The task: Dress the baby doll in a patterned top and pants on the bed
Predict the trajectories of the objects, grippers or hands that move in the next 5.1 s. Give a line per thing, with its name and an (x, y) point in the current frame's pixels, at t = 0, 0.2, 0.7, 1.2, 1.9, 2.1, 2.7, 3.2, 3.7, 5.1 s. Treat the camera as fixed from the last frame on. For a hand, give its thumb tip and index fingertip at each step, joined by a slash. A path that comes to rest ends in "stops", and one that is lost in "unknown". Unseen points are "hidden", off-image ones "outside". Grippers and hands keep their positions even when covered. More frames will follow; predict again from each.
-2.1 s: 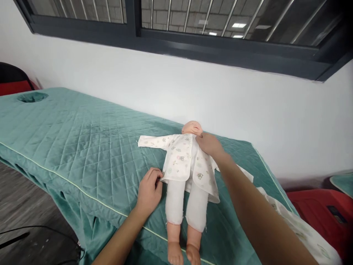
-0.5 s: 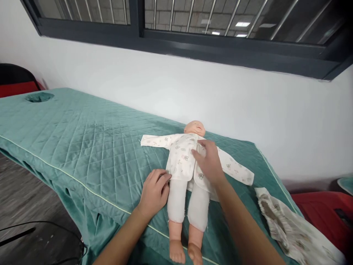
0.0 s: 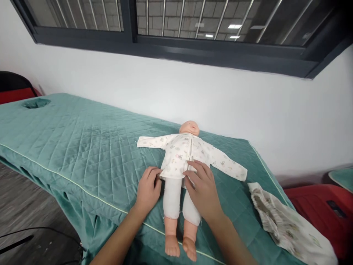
baby doll: (184, 172) (184, 172) (184, 172) (186, 165) (190, 160) stops
white patterned baby top: (188, 155) (188, 156) (188, 158) (190, 156) (194, 152) (194, 151) (192, 150) (192, 150) (192, 151) (189, 151)
white patterned baby pants: (287, 225) (287, 225) (287, 225) (287, 225) (287, 225) (287, 225) (287, 225) (287, 225) (287, 225) (268, 257)
left hand: (157, 177)/(163, 173) (155, 179)/(163, 173) (159, 162)/(161, 159) (176, 138)/(180, 139) (150, 131)/(152, 130) (144, 132)/(147, 131) (161, 149)/(156, 140) (169, 166)/(170, 167) (167, 167)/(168, 166) (191, 235)/(194, 232)
right hand: (189, 178)/(183, 175) (191, 180)/(185, 180) (219, 171)/(218, 168) (208, 151)/(201, 150) (223, 151)/(221, 148) (231, 155)/(231, 152) (218, 165)/(230, 159) (210, 179)/(213, 171) (215, 181)/(217, 174) (271, 253)/(272, 251)

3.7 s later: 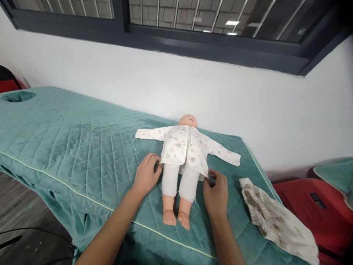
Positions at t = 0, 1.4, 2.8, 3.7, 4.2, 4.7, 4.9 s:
white patterned baby pants: (275, 219) (237, 218) outside outside (153, 243) (171, 227) (171, 225)
left hand: (159, 164)/(161, 162) (179, 232)/(184, 229) unknown
right hand: (208, 177)/(209, 170) (258, 246)/(259, 243) unknown

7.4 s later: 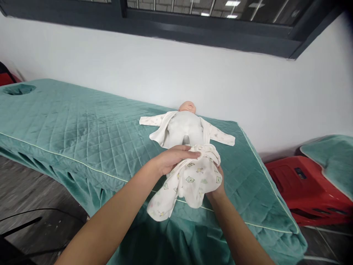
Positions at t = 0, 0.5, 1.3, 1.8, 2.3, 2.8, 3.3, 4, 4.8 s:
white patterned baby pants: (189, 179) (187, 174) (190, 171) (192, 160) (189, 161) (183, 159) (182, 159) (182, 160) (183, 162)
left hand: (203, 155)/(203, 155) (201, 151)/(200, 148) (201, 151)/(199, 145) (197, 140)/(198, 136) (194, 140)/(199, 135) (183, 140)/(181, 134) (185, 145)/(184, 140) (177, 134)/(179, 137) (187, 144)/(185, 144)

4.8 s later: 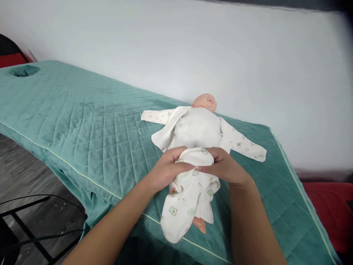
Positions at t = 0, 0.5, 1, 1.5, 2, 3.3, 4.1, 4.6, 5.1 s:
white patterned baby pants: (189, 190) (201, 216) (195, 217) (190, 215) (189, 214) (191, 210) (190, 213) (191, 214) (186, 209)
left hand: (197, 165)/(195, 161) (198, 213)/(199, 200) (174, 228)/(175, 221) (165, 212)/(165, 214) (163, 208)/(165, 212) (168, 195)/(170, 198) (176, 216)/(172, 193) (172, 202)/(165, 194) (164, 180)/(164, 174)
right hand: (195, 168)/(194, 166) (196, 174)/(191, 171) (192, 181)/(185, 179) (189, 181)/(184, 179) (188, 180)/(186, 179) (189, 176)/(189, 175) (186, 182)/(189, 180) (185, 184)/(190, 181) (184, 184)/(184, 178)

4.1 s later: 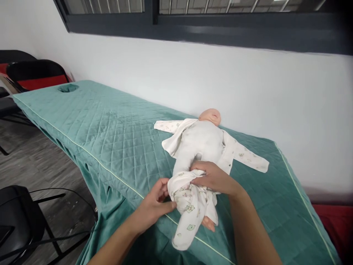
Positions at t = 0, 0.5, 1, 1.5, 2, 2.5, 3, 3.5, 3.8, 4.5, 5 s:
white patterned baby pants: (192, 202) (193, 205) (189, 201) (187, 192) (189, 185) (192, 183) (191, 184) (194, 180) (194, 178) (197, 180) (194, 182)
left hand: (180, 200)/(178, 185) (177, 195)/(172, 188) (172, 177)/(171, 172) (176, 160)/(175, 158) (178, 153)/(180, 149) (182, 171)/(186, 174) (178, 159)/(177, 165) (178, 152)/(178, 159) (179, 148)/(178, 154) (192, 151)/(193, 151) (190, 161)/(193, 160)
right hand: (190, 179)/(193, 178) (189, 180)/(193, 179) (188, 180)/(188, 177) (189, 170)/(194, 174) (194, 158)/(205, 164) (197, 154)/(202, 161) (191, 174)/(192, 163) (199, 162)/(198, 159) (198, 159)/(197, 158) (209, 160)/(215, 167) (207, 157)/(208, 160)

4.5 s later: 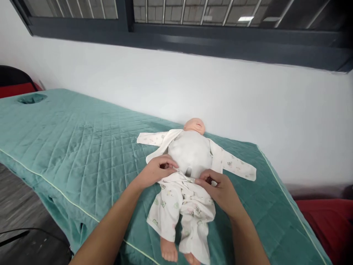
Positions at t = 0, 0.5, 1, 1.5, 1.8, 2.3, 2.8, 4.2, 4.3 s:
white patterned baby pants: (184, 206) (181, 209) (183, 200) (184, 198) (185, 199) (184, 195) (184, 196) (188, 198) (187, 198)
left hand: (177, 170)/(178, 169) (175, 183)/(179, 180) (173, 157)/(172, 161) (170, 154)/(170, 157) (171, 161)/(172, 160) (169, 159)/(169, 158) (173, 164)/(172, 161) (175, 160)/(180, 159) (174, 159)/(178, 158)
right hand: (196, 178)/(203, 185) (194, 175)/(196, 177) (199, 167)/(200, 168) (209, 171)/(209, 171) (209, 180)/(209, 175) (212, 166)/(211, 163) unknown

